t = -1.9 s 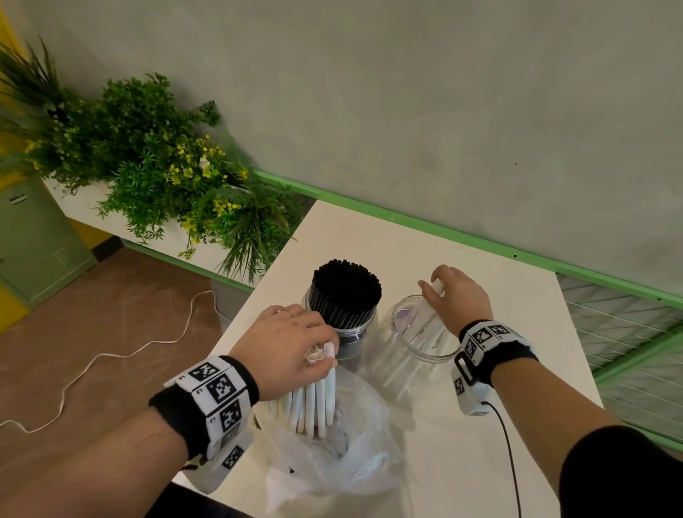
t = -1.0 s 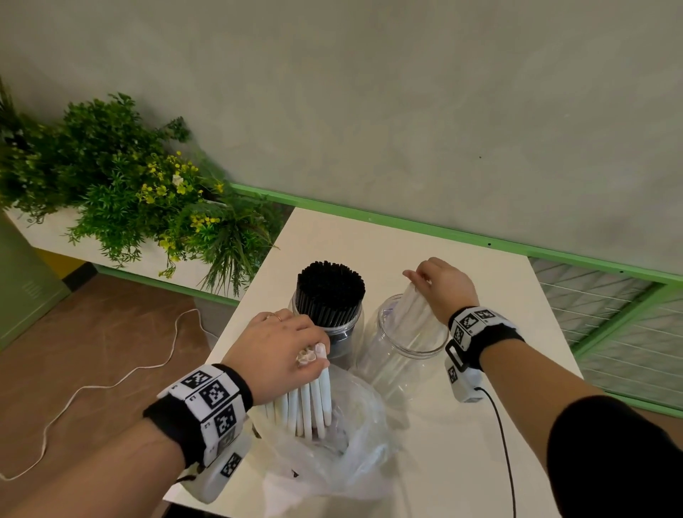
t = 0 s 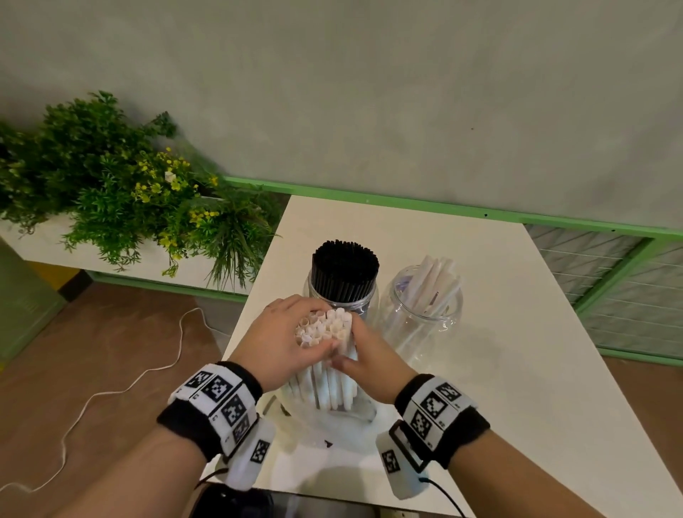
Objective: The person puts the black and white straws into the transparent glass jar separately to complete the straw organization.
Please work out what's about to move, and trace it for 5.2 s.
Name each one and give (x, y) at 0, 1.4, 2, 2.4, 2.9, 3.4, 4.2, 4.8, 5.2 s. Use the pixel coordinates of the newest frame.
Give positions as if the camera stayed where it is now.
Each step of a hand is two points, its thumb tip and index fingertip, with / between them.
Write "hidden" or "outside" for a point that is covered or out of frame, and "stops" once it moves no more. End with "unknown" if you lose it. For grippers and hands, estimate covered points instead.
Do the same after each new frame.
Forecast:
large bundle of white wrapped straws: (323, 365) (335, 364) (335, 368) stops
bunch of white wrapped straws: hidden (389, 328) (480, 226) (432, 278) (419, 302) (419, 302) (408, 307) (423, 293) (428, 299)
left hand: (336, 343)/(333, 310) (358, 320)/(351, 319) (356, 319)/(351, 319) (355, 326)/(350, 324) (356, 322)/(348, 319) (356, 319)/(348, 317) (352, 321)/(346, 319) (351, 322)/(344, 322) (349, 325)/(343, 324)
right hand: (324, 356)/(328, 313) (401, 287)/(409, 261) (525, 193)/(551, 168) (463, 238)/(469, 223) (432, 279)/(445, 264) (467, 262)/(463, 252) (398, 276)/(404, 267) (413, 266)/(419, 244) (419, 254)/(426, 249)

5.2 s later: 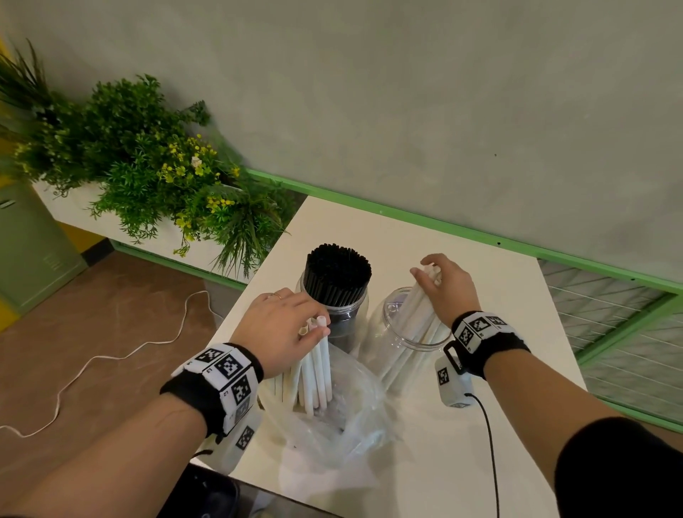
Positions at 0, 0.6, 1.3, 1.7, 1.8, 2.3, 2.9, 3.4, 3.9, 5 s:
large bundle of white wrapped straws: (308, 371) (309, 371) (310, 371) (311, 371) (311, 371) (312, 371) (305, 365) (303, 366) (291, 371) (292, 371)
bunch of white wrapped straws: (411, 315) (407, 327) (409, 330) (412, 329) (412, 327) stops
bunch of white wrapped straws: hidden hidden hidden hidden hidden hidden hidden hidden (318, 363) (334, 376)
left hand: (327, 327)/(323, 326) (330, 328)/(328, 328) (330, 328)/(328, 327) (333, 328)/(329, 327) (333, 329)/(329, 327) (338, 329)/(331, 327) (318, 359)/(316, 306) (296, 327)/(306, 302) (300, 329)/(303, 316) (304, 332)/(307, 319)
right hand: (414, 270)/(422, 266) (407, 287)/(409, 279) (416, 282)/(419, 285) (422, 282)/(424, 282) (420, 282)/(423, 280) (418, 287)/(430, 257) (297, 356)/(312, 307) (299, 348)/(304, 334) (302, 336)/(313, 315) (338, 346)/(333, 325)

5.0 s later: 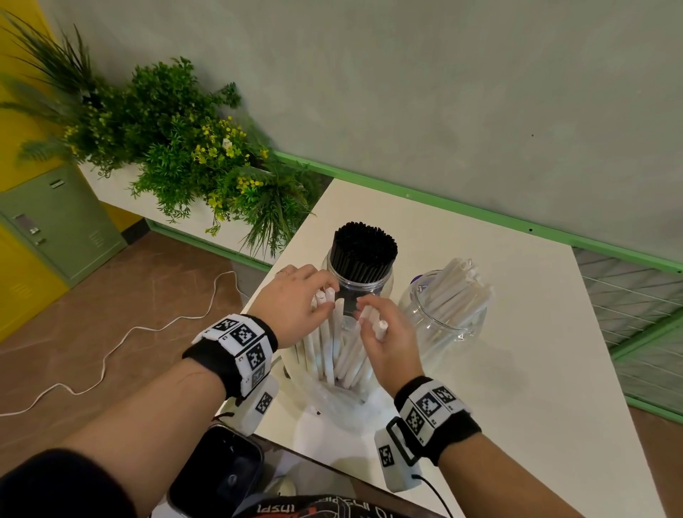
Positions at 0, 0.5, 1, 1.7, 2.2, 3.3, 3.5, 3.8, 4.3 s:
bunch of white wrapped straws: (359, 347) (411, 306) (500, 249) (487, 270) (444, 294) (443, 314) (448, 316) (448, 316) hidden
right hand: (363, 319)/(359, 299) (446, 269)/(444, 252) (547, 231)/(570, 199) (530, 254)/(546, 220) (472, 257)/(474, 245) (467, 291)/(474, 287) (482, 286)/(486, 277) (504, 290)/(492, 287) (454, 296)/(454, 287)

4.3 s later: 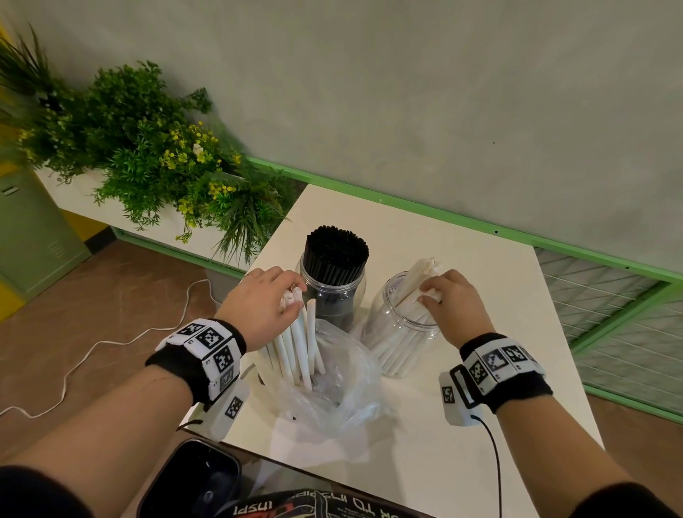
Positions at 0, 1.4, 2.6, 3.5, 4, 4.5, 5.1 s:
left hand: (299, 302)/(301, 293) (298, 302)/(301, 293) (297, 303)/(301, 294) (299, 305)/(302, 296) (302, 303)/(304, 291) (295, 324)/(290, 280) (304, 318)/(299, 296)
right hand: (424, 295)/(423, 287) (400, 284)/(405, 247) (431, 280)/(439, 250) (399, 271)/(409, 254) (392, 262)/(399, 240) (280, 344)/(299, 288) (297, 324)/(301, 313)

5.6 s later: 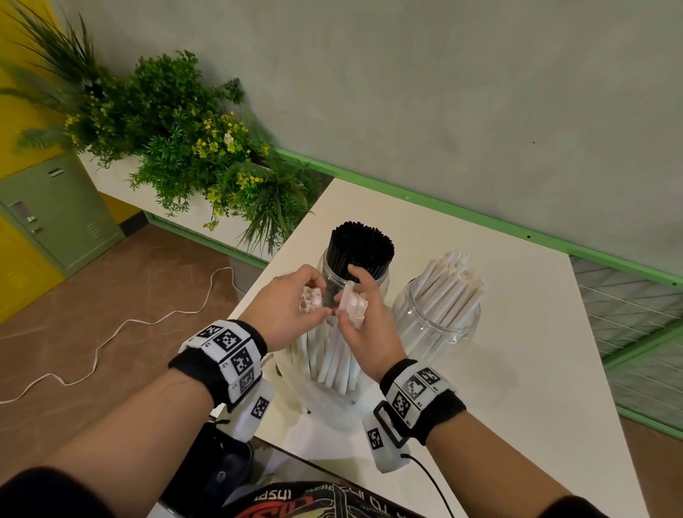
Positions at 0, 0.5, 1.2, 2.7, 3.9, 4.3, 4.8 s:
bunch of white wrapped straws: (343, 342) (380, 311) (499, 264) (437, 314) hidden hidden hidden
right hand: (339, 310)/(343, 273) (408, 267)/(414, 246) (546, 231)/(571, 206) (470, 299)/(476, 276) (433, 267)/(448, 253) (431, 264)/(429, 245) (419, 263)/(429, 264)

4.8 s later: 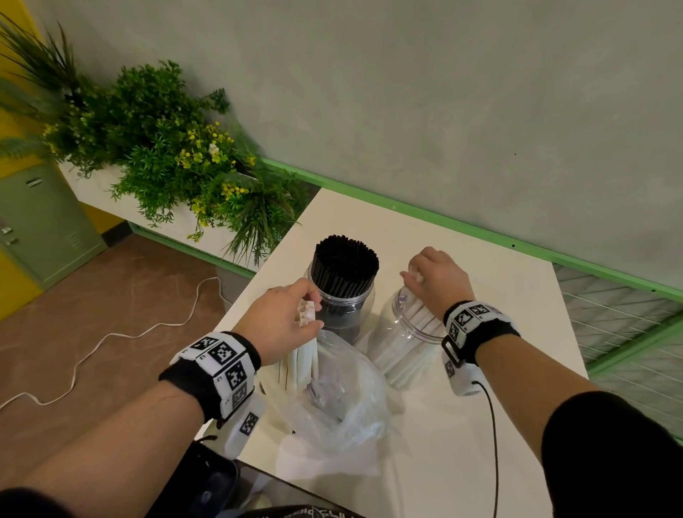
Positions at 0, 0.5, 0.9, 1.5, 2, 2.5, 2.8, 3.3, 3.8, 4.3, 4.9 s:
large bundle of white wrapped straws: (299, 354) (297, 353) (297, 354) (296, 356) (292, 355) (277, 368) (283, 365) (280, 364) (288, 360) stops
bunch of white wrapped straws: hidden hidden hidden hidden hidden (316, 357) (320, 365) (348, 348) (488, 273) (455, 308) (417, 338)
left hand: (322, 321)/(318, 305) (319, 320)/(316, 304) (320, 321)/(317, 305) (320, 324)/(316, 306) (298, 343)/(303, 307) (300, 329)/(302, 324) (307, 325)/(312, 324) (303, 319)/(306, 320) (309, 312)/(312, 315) stops
right hand: (404, 276)/(414, 277) (432, 260)/(429, 252) (413, 289)/(423, 282) (418, 285)/(429, 262) (282, 366)/(307, 302) (301, 336)/(303, 326) (310, 338)/(314, 317) (366, 311)/(374, 287) (530, 239)/(571, 219) (496, 269)/(518, 249) (427, 305)/(430, 290)

